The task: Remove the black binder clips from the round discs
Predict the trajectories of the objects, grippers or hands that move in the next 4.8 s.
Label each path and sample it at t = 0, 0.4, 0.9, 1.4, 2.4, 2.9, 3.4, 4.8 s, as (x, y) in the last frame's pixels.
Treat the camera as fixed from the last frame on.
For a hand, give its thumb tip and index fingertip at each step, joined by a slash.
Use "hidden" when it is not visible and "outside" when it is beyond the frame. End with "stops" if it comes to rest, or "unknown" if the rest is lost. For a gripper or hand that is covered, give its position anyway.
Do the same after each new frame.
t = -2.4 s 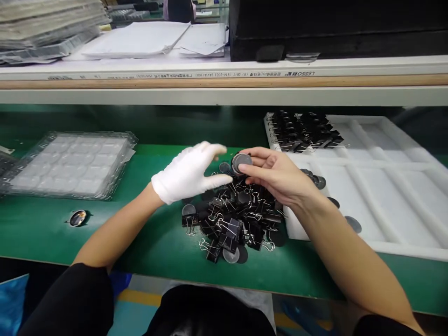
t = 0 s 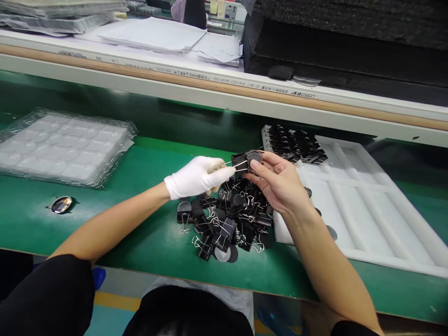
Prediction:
grey round disc stack: (254, 161) (272, 150) (239, 175) (243, 176) (231, 175) (211, 176) (191, 162) (246, 172)
black binder clip: (240, 164) (267, 160) (245, 188) hidden hidden hidden hidden hidden
black binder clip: hidden hidden hidden hidden (227, 164) (212, 164) (176, 148) (233, 168)
left hand: (237, 169)/(224, 182) (220, 164)/(212, 163) (223, 152)/(209, 168) (231, 158)/(221, 174) (226, 150)/(224, 154) (213, 120)/(212, 153) (163, 85)/(174, 133) (224, 147)/(228, 158)
right hand: (249, 161)/(252, 155) (266, 148)/(265, 150) (238, 172)/(234, 166) (237, 176)/(238, 165) (230, 181)/(229, 173) (212, 180)/(206, 172) (190, 166)/(187, 157) (243, 172)/(244, 166)

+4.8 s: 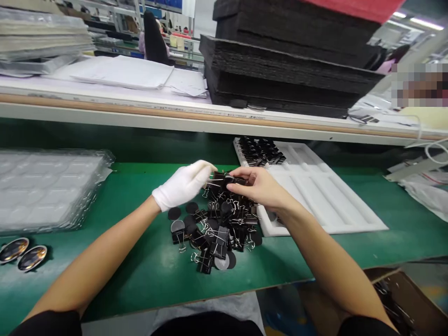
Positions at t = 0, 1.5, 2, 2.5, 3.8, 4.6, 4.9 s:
shiny round watch dial: (33, 258) (33, 258) (34, 260) (134, 224) (216, 175) hidden hidden
grey round disc stack: hidden (294, 209) (266, 202) (242, 196) (213, 176) (241, 188) (227, 191)
black binder clip: hidden hidden hidden hidden hidden (218, 176) (226, 188)
left hand: (209, 165)/(212, 172) (164, 178)/(169, 185) (52, 259)/outside (134, 235)/(130, 230) (221, 183)/(216, 172) (221, 165)/(201, 177) (226, 173)/(209, 185)

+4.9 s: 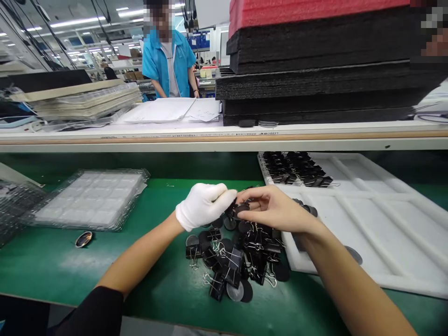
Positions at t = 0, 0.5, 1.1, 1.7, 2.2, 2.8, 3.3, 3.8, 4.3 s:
grey round disc stack: (243, 209) (250, 218) (256, 176) (249, 178) (261, 173) (226, 202) (215, 212) (215, 208) (217, 210)
black binder clip: (232, 207) (236, 211) (239, 183) (240, 183) (258, 183) (241, 211) (227, 225) hidden hidden
black binder clip: hidden hidden hidden hidden (226, 200) (221, 189) (212, 198) (205, 201) (209, 202)
left hand: (232, 192)/(215, 203) (241, 225)/(214, 215) (234, 189)/(222, 201) (236, 185)/(230, 199) (226, 194)/(219, 195) (213, 164)/(219, 174) (209, 165)/(211, 187) (204, 162)/(206, 189) (209, 163)/(208, 188)
right hand: (236, 217)/(235, 211) (251, 226)/(244, 221) (253, 174)/(255, 173) (247, 176)/(250, 176) (256, 170)/(254, 169) (221, 205)/(215, 195) (212, 217)/(205, 205) (212, 211)/(208, 207) (213, 211)/(209, 209)

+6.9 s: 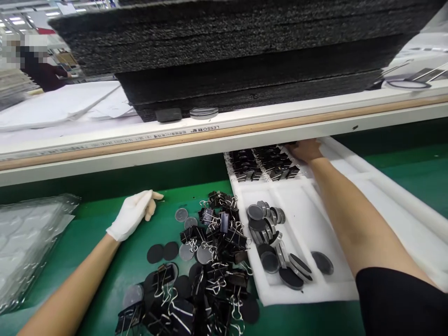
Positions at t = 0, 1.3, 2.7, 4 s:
shiny round watch dial: outside outside outside (107, 260)
grey round disc stack: (292, 147) (298, 165) stops
grey round disc stack: (322, 262) (347, 272) hidden (188, 223)
left hand: (153, 192)/(162, 198) (150, 201)/(158, 209) outside (136, 246)/(131, 232)
right hand: (286, 143)/(289, 141) (336, 274)/(340, 266) unknown

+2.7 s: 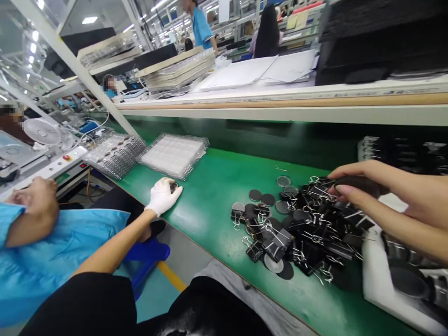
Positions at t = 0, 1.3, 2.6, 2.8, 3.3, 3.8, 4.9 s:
shiny round watch dial: (172, 186) (233, 174) (310, 143) hidden hidden hidden hidden
grey round disc stack: hidden (335, 164) (322, 152) (322, 155) (346, 154) (328, 177) (345, 164)
black binder clip: hidden hidden hidden hidden hidden (294, 167) (314, 165)
left hand: (180, 189)/(173, 184) (239, 181)/(235, 172) (298, 145)/(308, 139) (311, 156)/(310, 157) (304, 197)/(288, 187) (299, 156)/(283, 165) (302, 170)/(272, 170)

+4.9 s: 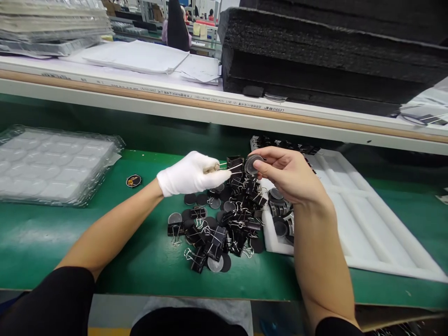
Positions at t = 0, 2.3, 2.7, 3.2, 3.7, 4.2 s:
grey round disc stack: (254, 165) hidden (258, 154) (253, 157) (250, 161) (238, 166)
black binder clip: (235, 168) hidden (273, 144) (266, 147) (264, 154) (248, 167)
black binder clip: hidden (224, 169) (229, 163) (240, 170) (238, 170) (226, 167)
left hand: (227, 173)/(203, 178) (225, 195)/(200, 188) (236, 181)/(207, 185) (243, 183)/(215, 190) (239, 160)/(236, 191) (230, 154)/(221, 165)

